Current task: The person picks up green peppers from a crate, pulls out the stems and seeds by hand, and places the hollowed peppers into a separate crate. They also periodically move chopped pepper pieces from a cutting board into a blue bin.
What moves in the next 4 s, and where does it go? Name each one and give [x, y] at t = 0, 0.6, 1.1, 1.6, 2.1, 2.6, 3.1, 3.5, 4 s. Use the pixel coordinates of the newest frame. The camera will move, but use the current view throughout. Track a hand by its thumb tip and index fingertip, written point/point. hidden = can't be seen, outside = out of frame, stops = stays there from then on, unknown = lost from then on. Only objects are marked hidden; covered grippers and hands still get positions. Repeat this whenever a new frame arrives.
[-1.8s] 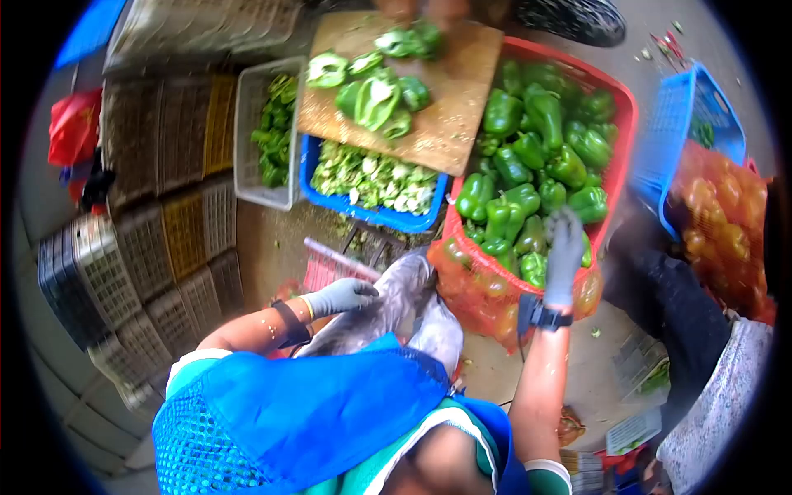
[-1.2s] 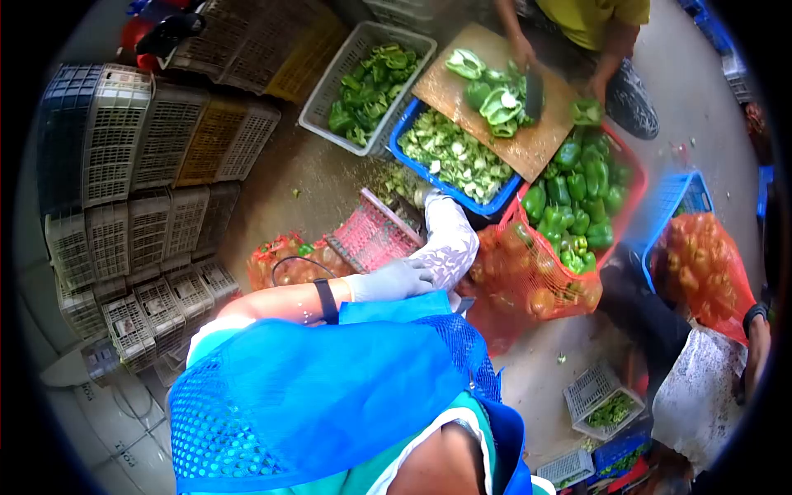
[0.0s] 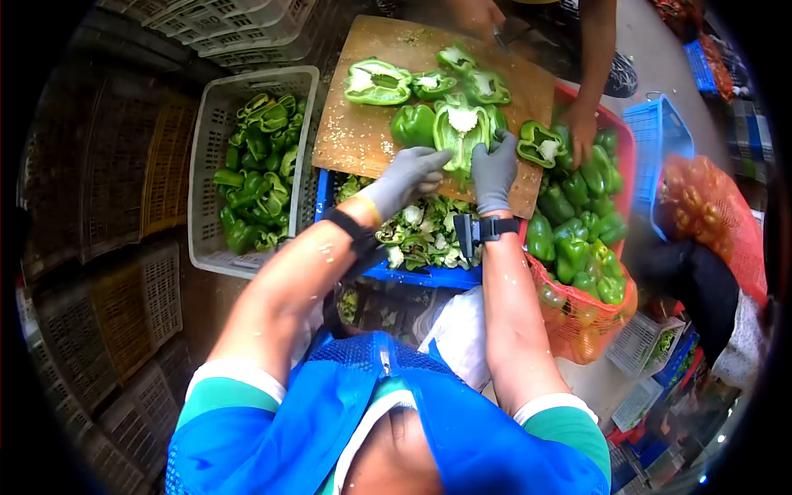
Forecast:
large green pepper half: [460, 131] [418, 306] [295, 229] [259, 209] stops
small green pepper piece: hidden [464, 180] [464, 180] [461, 172] [404, 245] [397, 249] [355, 225] [353, 202] hidden
rounded green pepper half: [415, 125] [415, 125] [415, 125] [415, 125] [415, 125] [415, 125] [415, 125] [415, 125] [418, 141]
left hand: [447, 155]/[444, 159] [408, 387]/[415, 354] [267, 329]/[263, 285] [399, 222]/[402, 209] [409, 219]/[423, 223] [398, 232]/[398, 217] [350, 198]/[350, 191] [364, 208]/[346, 188] [331, 251]/[332, 218]
right hand: [481, 145]/[496, 137] [419, 347]/[419, 337] [452, 240]/[465, 220] [454, 185]/[471, 175] [407, 257]/[409, 248] [384, 267]/[398, 262] [345, 249]/[350, 219] [402, 228]/[406, 227] [400, 163]/[415, 131]

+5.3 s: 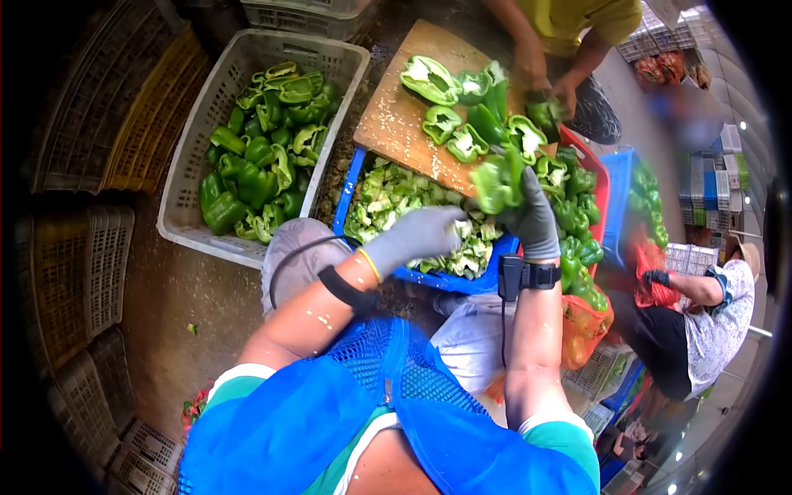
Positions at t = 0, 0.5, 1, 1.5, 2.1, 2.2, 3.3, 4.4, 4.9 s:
small green pepper piece: [441, 124] [399, 137] hidden hidden hidden hidden hidden hidden hidden
long green pepper half: [429, 80] [429, 80] [420, 106] [423, 160] [299, 134] [299, 134] [299, 134] hidden hidden
small green pepper piece: [467, 145] [467, 145] [467, 145] [467, 145] [416, 197] [429, 227] hidden hidden hidden
green pepper wedge: [486, 124] [486, 124] [486, 124] [486, 124] [486, 124] [486, 124] [453, 124] hidden hidden
dark green pepper piece: [513, 169] [513, 169] [513, 169] [513, 169] [513, 169] [513, 169] [513, 169] [474, 191] [491, 222]
left hand: [458, 244]/[460, 216] [448, 248]/[443, 233] [402, 148]/[423, 152] [433, 173]/[418, 133] [418, 176]/[437, 185] [439, 197]/[456, 200] [390, 187]/[384, 137] [440, 174]/[435, 192] [496, 204]/[498, 189]
right hand: [522, 171]/[500, 155] [417, 116]/[425, 101] [419, 107]/[417, 96] [438, 246]/[452, 237] [420, 208]/[422, 185] [440, 230]/[431, 217] [448, 117]/[471, 119] [463, 206]/[479, 185] [475, 242]/[487, 222]

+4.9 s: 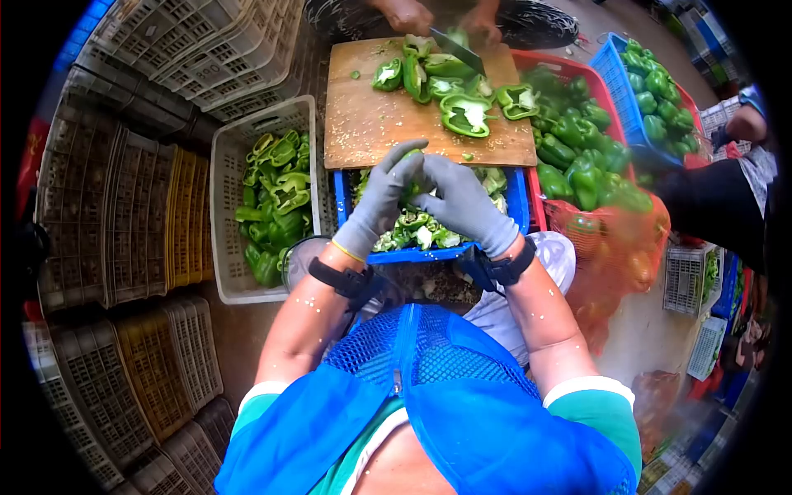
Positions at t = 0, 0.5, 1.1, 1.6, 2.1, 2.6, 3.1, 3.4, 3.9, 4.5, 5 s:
dark green pepper piece: [412, 176] [275, 130] hidden hidden hidden hidden hidden hidden hidden hidden hidden
wide green pepper half: [465, 115] [465, 115] [472, 144] [321, 225] [287, 228] stops
small green pepper piece: hidden hidden [455, 124] [455, 124] [432, 151] [326, 185] hidden hidden hidden hidden hidden
large green pepper half: [416, 77] [416, 77] [416, 77] [416, 77] [416, 77] [416, 77] [384, 138] [419, 158] [340, 178] [297, 194] [297, 194]
green pepper half: hidden [430, 93] [430, 93] [430, 93] [430, 93] [430, 93] [430, 93] [430, 93] [430, 93] [386, 166] [362, 138]
left hand: [418, 158]/[425, 144] [298, 121]/[269, 109] [444, 52]/outside [303, 239]/[296, 206] [392, 180]/[397, 181] [347, 180]/[332, 168] [357, 173]/[343, 162] [360, 176]/[363, 167] [291, 160]/[313, 143] [360, 144]/[387, 139] [366, 150]/[356, 126]
right hand: [413, 199]/[418, 177] [411, 187]/[430, 182] [469, 148]/[477, 125] [454, 176]/[450, 165] [431, 164]/[443, 145] [389, 227]/[397, 213] [389, 127]/[370, 117] [398, 169]/[385, 145] [415, 167]/[414, 165] [375, 180]/[378, 161] [372, 180]/[374, 159]

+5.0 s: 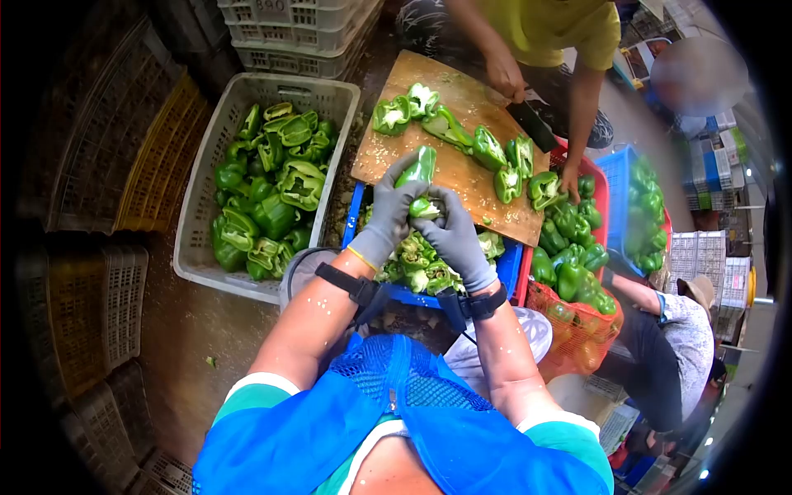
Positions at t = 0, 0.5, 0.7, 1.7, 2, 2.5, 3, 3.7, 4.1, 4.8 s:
green pepper half: [417, 170] [290, 123] [274, 126] hidden hidden hidden hidden hidden hidden hidden
green pepper piece with white core: [422, 100] [422, 100] [422, 100] [424, 102] [400, 105] [355, 133] [329, 121] [329, 121] hidden hidden
long narrow green pepper piece: [448, 129] [448, 129] [448, 129] [448, 129] [448, 129] [448, 129] [446, 112] [384, 155] [268, 129] [268, 129]
green pepper half: [489, 148] [489, 148] [489, 148] [489, 148] [489, 148] [489, 148] [489, 148] [489, 148] [400, 174] [303, 128]
left hand: [425, 187]/[419, 155] [306, 131]/[288, 139] [350, 129]/[336, 128] [324, 121]/[335, 123] [370, 118]/[354, 115] [349, 121]/[348, 115] [396, 128]/[386, 121] [374, 137]/[368, 125] [407, 163]/[397, 141] [381, 129]/[372, 130]
right hand: [419, 220]/[426, 199] [394, 144]/[395, 124] [385, 136]/[385, 123] [424, 95]/[432, 94] [393, 96]/[400, 91] [447, 191]/[442, 177] [445, 101]/[444, 75] [470, 169]/[464, 160] [411, 175]/[414, 154] [440, 166]/[452, 149]

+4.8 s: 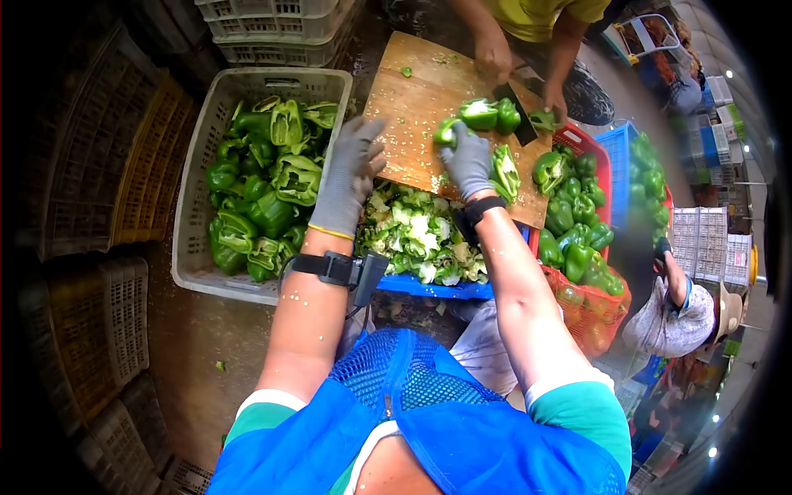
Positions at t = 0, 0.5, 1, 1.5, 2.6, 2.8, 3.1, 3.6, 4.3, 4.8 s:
small green pepper half: [448, 132] [442, 196] [304, 118] [303, 108] [303, 108] [303, 108] [303, 108] hidden hidden hidden
green pepper piece: [501, 189] [501, 189] [489, 198] [452, 219] hidden hidden hidden hidden hidden hidden
green pepper wedge: [505, 167] [505, 167] [505, 167] [505, 167] [455, 210] [458, 220] [461, 234] [307, 112] hidden hidden
thin green pepper piece: hidden [539, 158] [539, 158] [539, 158] [539, 158] [539, 158] [539, 158] [517, 160] [431, 210] hidden
small green pepper piece: hidden [542, 171] [542, 171] [542, 171] [542, 171] [542, 171] [542, 171] [542, 171] [542, 171] [463, 144]
left hand: [379, 117]/[369, 119] [436, 165]/[447, 168] [311, 126]/[334, 136] [454, 189]/[463, 202] [472, 217]/[459, 191] [476, 233]/[464, 202] [463, 247]/[467, 212] [410, 143]/[415, 128] [427, 174]/[429, 178] [323, 123]/[344, 116]
right hand: [442, 151]/[454, 133] [433, 215]/[445, 199] [464, 214]/[489, 197] [451, 233]/[449, 222] [461, 217]/[473, 189] [456, 224]/[473, 193] [495, 221]/[483, 207] [525, 186]/[527, 163] [433, 231]/[449, 228] [451, 151]/[472, 144]

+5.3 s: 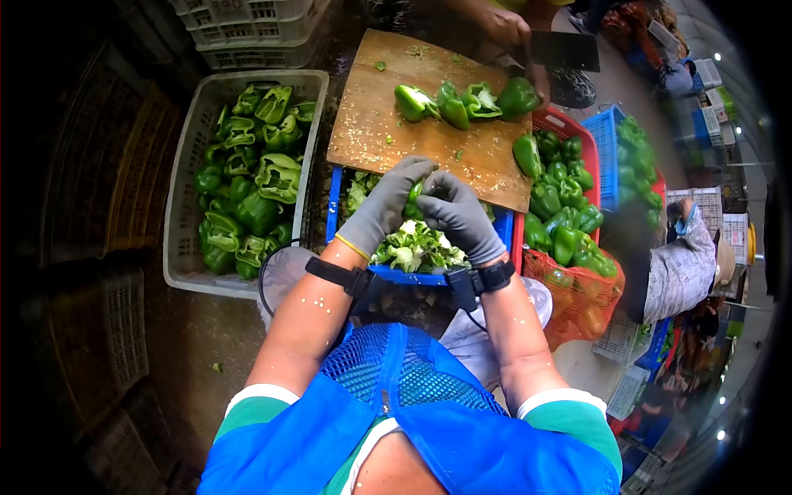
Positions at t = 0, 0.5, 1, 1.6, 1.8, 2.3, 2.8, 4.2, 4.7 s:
small green pepper piece: [416, 198] [238, 140] hidden hidden hidden hidden hidden hidden hidden
glossy green pepper half: [416, 103] [416, 103] [381, 91] [397, 182] [403, 197] [415, 197] [66, 104] hidden hidden
green pepper half: [452, 106] [452, 106] [452, 106] [452, 106] [452, 106] [452, 106] [452, 106] [396, 127] [390, 215]
left hand: [422, 160]/[429, 160] [226, 141]/[269, 120] [355, 124]/[353, 122] [404, 147]/[430, 149] [410, 170]/[429, 168] [427, 173]/[408, 165] [119, 142]/[145, 24] [295, 222]/[270, 195] [399, 222]/[390, 199]
right hand: [420, 200]/[420, 189] [421, 197]/[423, 177] [393, 102]/[395, 91] [407, 200]/[412, 173] [405, 226]/[411, 201] [459, 233]/[464, 220] [470, 184]/[481, 172] [414, 126]/[410, 109] [411, 208]/[416, 191]

